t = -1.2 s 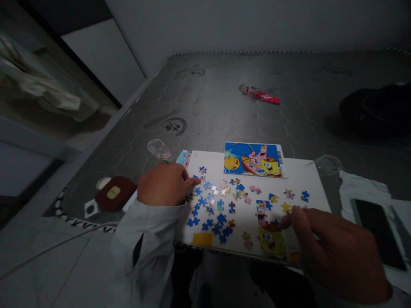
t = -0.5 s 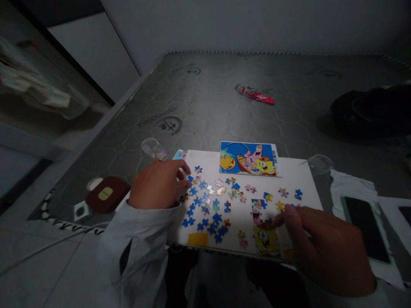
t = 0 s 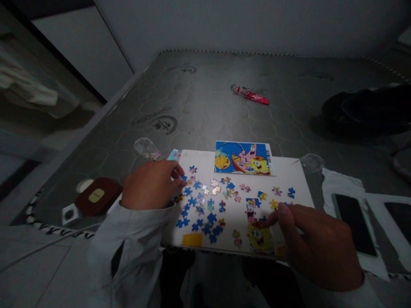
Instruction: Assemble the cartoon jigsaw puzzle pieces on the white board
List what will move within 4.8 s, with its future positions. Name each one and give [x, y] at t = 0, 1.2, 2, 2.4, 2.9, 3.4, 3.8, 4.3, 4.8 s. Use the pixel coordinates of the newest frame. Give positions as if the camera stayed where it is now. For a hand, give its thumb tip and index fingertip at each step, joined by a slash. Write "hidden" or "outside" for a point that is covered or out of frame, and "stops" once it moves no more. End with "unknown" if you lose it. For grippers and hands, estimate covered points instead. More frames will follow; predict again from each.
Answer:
left hand: [182, 181]/[181, 178] [181, 179]/[182, 173] [179, 172]/[180, 172] [179, 172]/[180, 169] unknown

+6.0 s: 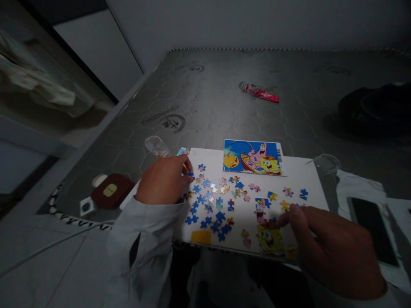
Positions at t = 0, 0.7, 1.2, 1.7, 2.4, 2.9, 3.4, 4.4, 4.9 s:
small blue jigsaw piece: [191, 175] [193, 169] [196, 169] [194, 172] hidden hidden hidden [227, 190] [246, 227]
left hand: [189, 178]/[191, 173] [196, 175]/[194, 169] [200, 176]/[191, 171] [199, 177]/[189, 173] [199, 171]/[194, 171] [203, 173]/[194, 172] [202, 175]/[194, 171] [227, 195]/[229, 187] [243, 235]/[244, 224]
right hand: [290, 213]/[282, 221] [291, 213]/[282, 221] [292, 214]/[284, 221] [291, 214]/[283, 220] [290, 214]/[282, 221] [291, 213]/[283, 220] [291, 213]/[283, 221] [275, 218]/[271, 218] [256, 229]/[249, 216]

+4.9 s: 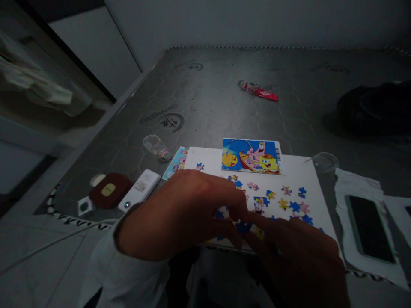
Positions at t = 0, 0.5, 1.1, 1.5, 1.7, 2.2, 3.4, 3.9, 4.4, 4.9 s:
small blue jigsaw piece: [243, 227] [240, 227] [238, 230] [237, 230] [237, 230] [236, 233] [239, 227] [238, 229] stops
left hand: [240, 234]/[241, 223] [234, 237]/[236, 224] [222, 231]/[236, 229] [220, 224]/[234, 229] [220, 223]/[233, 228] [220, 226]/[231, 231] [221, 222]/[235, 227] stops
right hand: [254, 228]/[246, 215] [254, 228]/[246, 219] [248, 232]/[247, 230] [248, 231]/[250, 234] [248, 231]/[249, 235] [247, 232]/[247, 235] [251, 229]/[250, 231] [249, 229]/[250, 234] [248, 229]/[251, 235] [247, 231]/[247, 232]

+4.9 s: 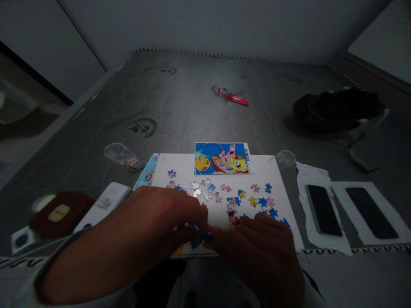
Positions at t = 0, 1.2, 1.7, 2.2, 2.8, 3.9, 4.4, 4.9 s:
left hand: [190, 229]/[201, 235] [188, 228]/[202, 234] [190, 229]/[201, 235] [195, 228]/[201, 235] [194, 229]/[199, 233] [195, 227]/[203, 231] [196, 225]/[204, 231] [197, 224]/[198, 232]
right hand: [213, 237]/[215, 237] [216, 235]/[214, 238] [216, 234]/[213, 236] [218, 236]/[212, 239] [218, 236]/[215, 239] [222, 235]/[215, 230] stops

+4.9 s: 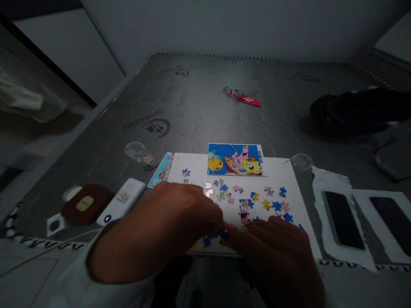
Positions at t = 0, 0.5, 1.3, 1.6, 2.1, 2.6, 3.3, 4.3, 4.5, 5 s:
small blue jigsaw piece: [223, 234] [224, 231] [223, 233] [223, 233] [224, 232] [225, 230] [220, 227] [221, 224] stops
left hand: [213, 222]/[213, 230] [212, 224]/[217, 229] [209, 222]/[215, 229] [211, 225]/[214, 230] [208, 221]/[217, 228] [211, 220]/[215, 223] [207, 216]/[211, 220] stops
right hand: [239, 234]/[230, 232] [241, 233]/[230, 229] [240, 233]/[230, 230] [239, 233]/[229, 230] [241, 231]/[231, 229] [240, 235]/[231, 230] [235, 237]/[229, 226] [234, 231]/[228, 220] [235, 230]/[228, 221] [232, 227]/[228, 220]

